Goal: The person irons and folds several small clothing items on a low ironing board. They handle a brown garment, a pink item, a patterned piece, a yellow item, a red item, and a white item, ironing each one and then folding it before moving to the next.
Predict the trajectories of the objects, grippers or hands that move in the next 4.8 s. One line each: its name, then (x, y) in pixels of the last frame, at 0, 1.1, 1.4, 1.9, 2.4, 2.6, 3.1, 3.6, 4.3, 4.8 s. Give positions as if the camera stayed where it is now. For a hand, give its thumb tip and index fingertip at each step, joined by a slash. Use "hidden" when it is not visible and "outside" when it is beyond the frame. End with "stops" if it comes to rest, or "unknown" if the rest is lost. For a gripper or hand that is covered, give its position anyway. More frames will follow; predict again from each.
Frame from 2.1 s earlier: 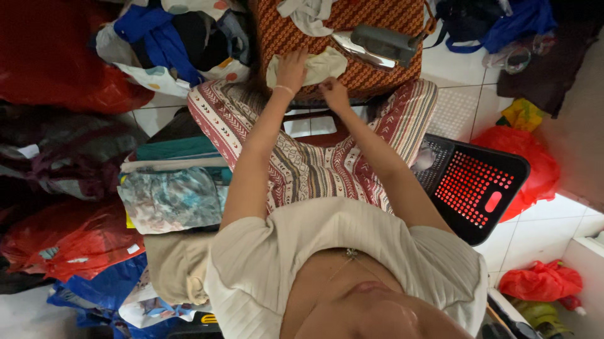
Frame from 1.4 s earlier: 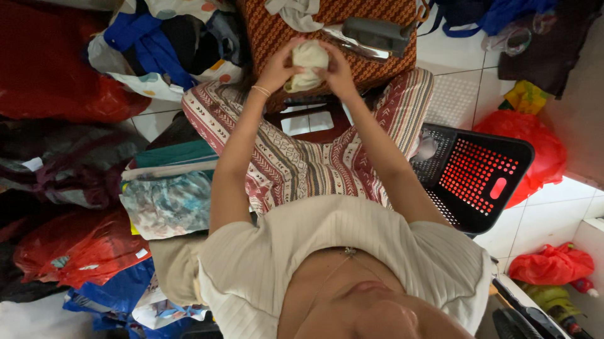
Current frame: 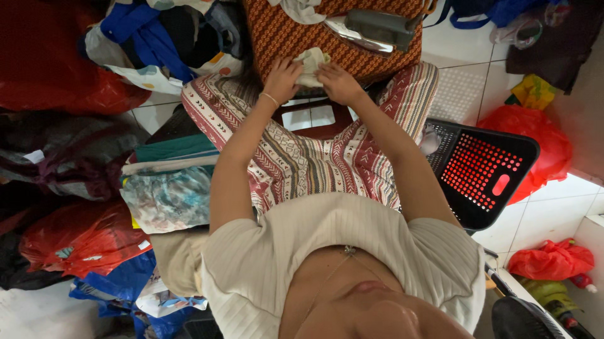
pale yellow underwear: (311, 67) (312, 53) (310, 56) (310, 54) (313, 52) (313, 52) (306, 57) (310, 54) (309, 47) (316, 34)
grey and silver clothes iron: (373, 31) (373, 31) (373, 31) (373, 31) (367, 32) (349, 54) (336, 58) (370, 49) (380, 48) (380, 48)
left hand: (303, 85)/(306, 64) (310, 61)/(298, 54) (305, 57)/(300, 53) (299, 60)/(293, 35) (309, 61)/(308, 35) (312, 61)/(302, 34) (305, 59)/(299, 36) (302, 59)/(290, 51) (307, 40)/(298, 51) (311, 31)/(299, 41)
right hand: (321, 83)/(317, 77) (329, 46)/(329, 41) (319, 56)/(323, 47) (328, 44)/(332, 25) (345, 35)/(362, 15) (343, 48)/(358, 35) (319, 52)/(335, 35) (351, 37)/(373, 14) (310, 55)/(318, 55) (323, 35)/(335, 26)

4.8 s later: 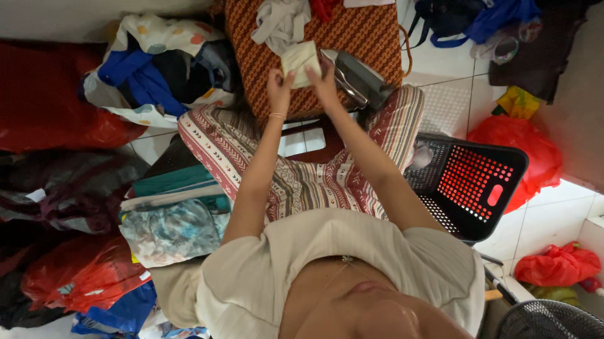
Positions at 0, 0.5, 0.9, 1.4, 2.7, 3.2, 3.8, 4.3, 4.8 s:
pale yellow underwear: (301, 64) outside outside outside outside hidden hidden hidden hidden
red underwear: (325, 8) (325, 8) (325, 8) (325, 8) (303, 74) (289, 58) (303, 67) (306, 69) (312, 74)
left hand: (296, 62)/(285, 71) (300, 72)/(299, 70) (287, 91)/(287, 92) (298, 101)/(298, 100) (252, 53)/(266, 50) (248, 64)/(238, 54) (257, 56)/(250, 53) (274, 76)/(280, 68) (286, 70)/(277, 72)
right hand: (308, 65)/(320, 54) outside outside outside (339, 38)/(312, 36) (341, 39)/(339, 23) (357, 43)/(354, 33) (343, 47)/(335, 39) (335, 63)/(338, 51)

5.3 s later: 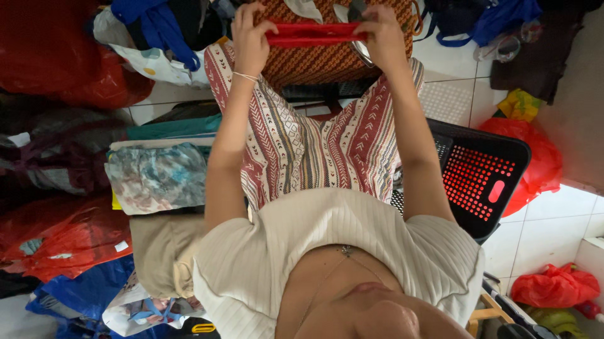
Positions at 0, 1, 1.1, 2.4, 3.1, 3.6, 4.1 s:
red underwear: (315, 35) (306, 66) (307, 72) (309, 83) (320, 76) (323, 66) (318, 73)
left hand: (265, 27)/(273, 28) (277, 79)/(284, 76) (280, 84)/(285, 82) (310, 88)/(309, 62) (314, 80)/(314, 63) (320, 70)/(323, 43) (315, 68)/(312, 53)
right hand: (370, 34)/(358, 32) (346, 77)/(336, 70) (346, 87)/(337, 77) (310, 108)/(303, 80) (319, 82)/(332, 74) (322, 70)/(331, 37) (326, 68)/(328, 59)

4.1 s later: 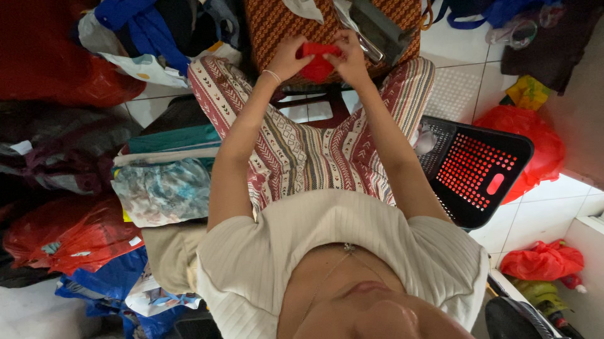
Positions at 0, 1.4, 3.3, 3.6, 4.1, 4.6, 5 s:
red underwear: (318, 60) (319, 55) hidden hidden hidden outside outside
white sleeveless top: (303, 8) (303, 8) (303, 8) (303, 8) (303, 8) outside outside
left hand: (315, 57)/(312, 40) (313, 53)/(308, 34) (316, 43)/(320, 43) (304, 63)/(307, 63) (308, 56)/(310, 56) (297, 4)/outside (288, 15)/(292, 11)
right hand: (327, 55)/(329, 45) (338, 65)/(326, 41) unknown

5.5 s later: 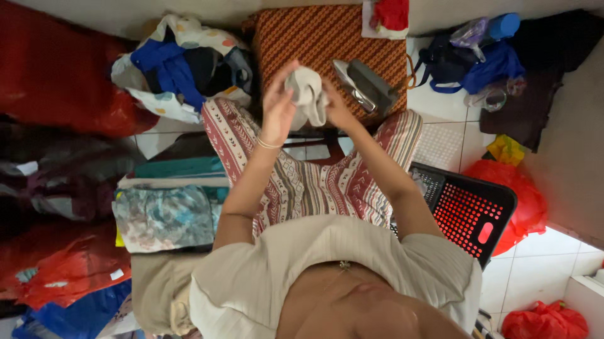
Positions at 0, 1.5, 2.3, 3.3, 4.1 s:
white sleeveless top: (307, 96) (315, 97) (289, 93) (319, 116) (321, 122)
left hand: (292, 89)/(292, 64) (277, 91)/(286, 85) (269, 84)/(280, 73) (306, 113)/(311, 103) (319, 116)/(319, 114)
right hand: (309, 107)/(308, 85) (352, 108)/(362, 76) (292, 142)/(283, 124) (339, 116)/(338, 107) (347, 118)/(345, 118)

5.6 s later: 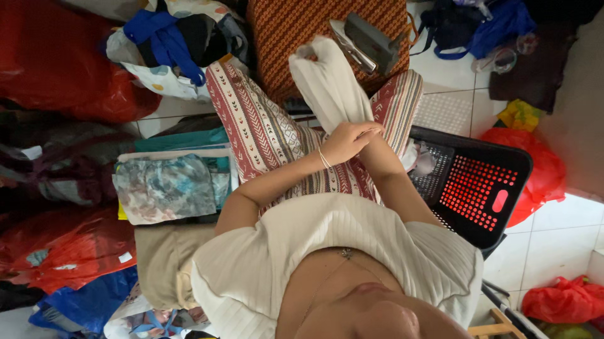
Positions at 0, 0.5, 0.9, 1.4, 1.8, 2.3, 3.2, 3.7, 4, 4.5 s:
white sleeveless top: (330, 87) (346, 92) (348, 95) (302, 100) (333, 54) (293, 84) (324, 72) (326, 74) (321, 77) (332, 76)
left hand: (375, 132)/(381, 128) (389, 166)/(395, 168) (379, 154)/(387, 151) (234, 53)/(239, 51) (231, 55)/(228, 32) (293, 66)/(271, 37) (270, 76)/(280, 61) (262, 79)/(262, 70) (258, 71)/(260, 63) (256, 76)/(261, 61)
right hand: (315, 76)/(312, 60) (325, 82)/(321, 67) (328, 70)/(323, 55) (355, 120)/(352, 107) (419, 53)/(446, 34) (317, 102)/(314, 85) (367, 71)/(364, 61) (390, 73)/(401, 60) (379, 80)/(386, 63) (411, 72)/(416, 56)

